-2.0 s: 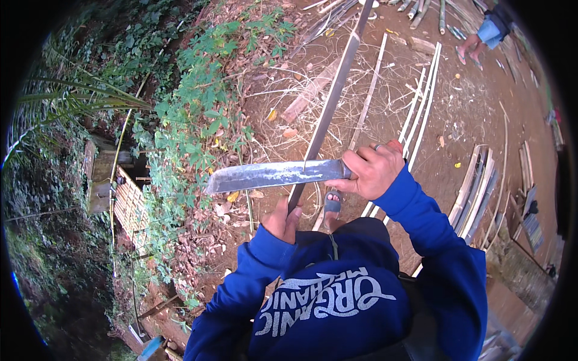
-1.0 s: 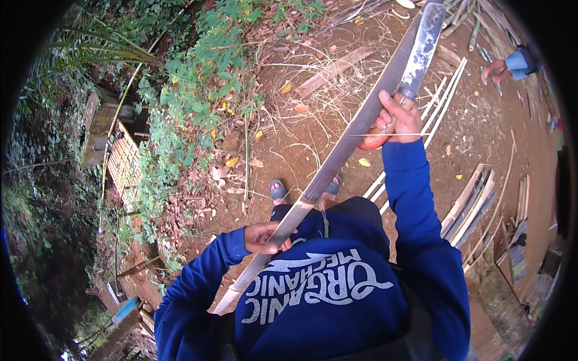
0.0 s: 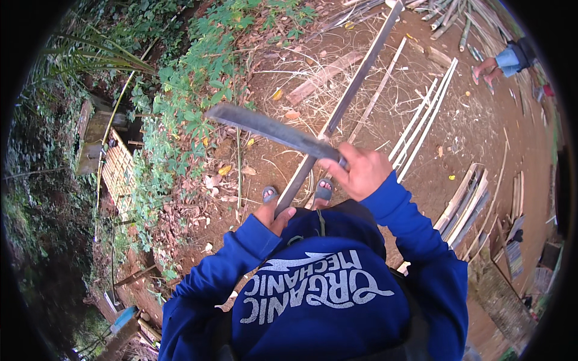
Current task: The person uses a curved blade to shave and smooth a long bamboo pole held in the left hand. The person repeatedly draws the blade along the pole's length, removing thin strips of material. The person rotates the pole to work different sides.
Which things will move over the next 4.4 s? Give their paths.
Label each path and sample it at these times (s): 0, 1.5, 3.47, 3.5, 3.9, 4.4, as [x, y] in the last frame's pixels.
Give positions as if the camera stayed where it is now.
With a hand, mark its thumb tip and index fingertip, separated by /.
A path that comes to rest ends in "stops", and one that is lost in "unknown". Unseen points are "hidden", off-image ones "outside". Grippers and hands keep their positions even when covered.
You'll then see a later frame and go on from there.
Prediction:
long bamboo strip: [336, 117] [342, 99] [351, 105] [352, 103] [347, 111] [347, 117]
machete with orange handle: [294, 139] [324, 127] [295, 163] [296, 162] [372, 98] [395, 86]
left hand: [294, 212]/[286, 211] [278, 223]/[268, 229] [296, 195]/[289, 196] [296, 196]/[289, 196] [284, 218]/[277, 218] [276, 231]/[273, 225]
right hand: [324, 166]/[346, 160] [349, 147]/[369, 137] [321, 182]/[342, 175] [321, 182]/[343, 174] [388, 133]/[402, 141] [408, 123]/[416, 130]

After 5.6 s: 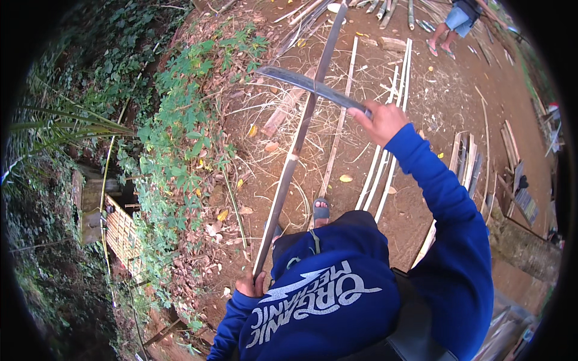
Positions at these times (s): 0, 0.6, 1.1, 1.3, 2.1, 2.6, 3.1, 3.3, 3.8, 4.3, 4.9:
long bamboo strip: [301, 135] [312, 137] [322, 139] [326, 140] [321, 170] [325, 163] [322, 155] [328, 146] [329, 156] [320, 157] [312, 173]
machete with orange handle: [323, 91] [348, 59] [339, 82] [366, 53] [317, 152] [362, 79] [354, 90] [368, 63] [418, 35] [363, 84] [307, 135]
left hand: [263, 274]/[255, 271] [260, 292]/[252, 294] [261, 300]/[255, 296] [261, 301]/[255, 296] [262, 301]/[260, 293] [265, 300]/[261, 294] [260, 302]/[255, 298] [259, 298]/[254, 294] [254, 305]/[250, 302] [258, 308]/[256, 303] [255, 302]/[255, 293]
right hand: [350, 118]/[366, 117] [370, 74]/[381, 80] [368, 101]/[379, 98] [386, 70]/[399, 81] [351, 166]/[370, 156] [389, 100]/[400, 107] [388, 106]/[398, 99] [398, 88]/[408, 94] [415, 51]/[422, 66] [337, 104]/[343, 106] [298, 159]/[301, 164]

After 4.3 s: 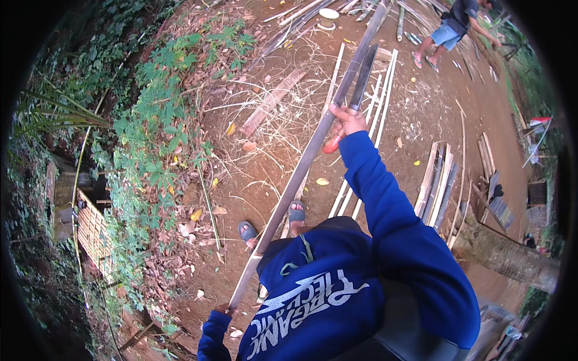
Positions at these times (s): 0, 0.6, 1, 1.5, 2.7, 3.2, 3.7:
long bamboo strip: [307, 158] [297, 174] [307, 122] [298, 105] [315, 109] [307, 128] [301, 100]
machete with orange handle: [359, 88] [303, 134] [294, 127] [262, 173] [285, 148] [318, 108] [326, 83]
left hand: [236, 311]/[235, 306] [233, 305]/[232, 296] [278, 199]/[286, 187] [267, 192]/[269, 192] [281, 205]/[275, 200] [276, 216]/[272, 216] [269, 218]/[266, 222]
right hand: [332, 106]/[337, 108] [291, 157]/[293, 163] [287, 161]/[286, 168] [295, 192]/[315, 181] [318, 172]/[341, 158] [355, 136]/[374, 132] [358, 120]/[376, 112]

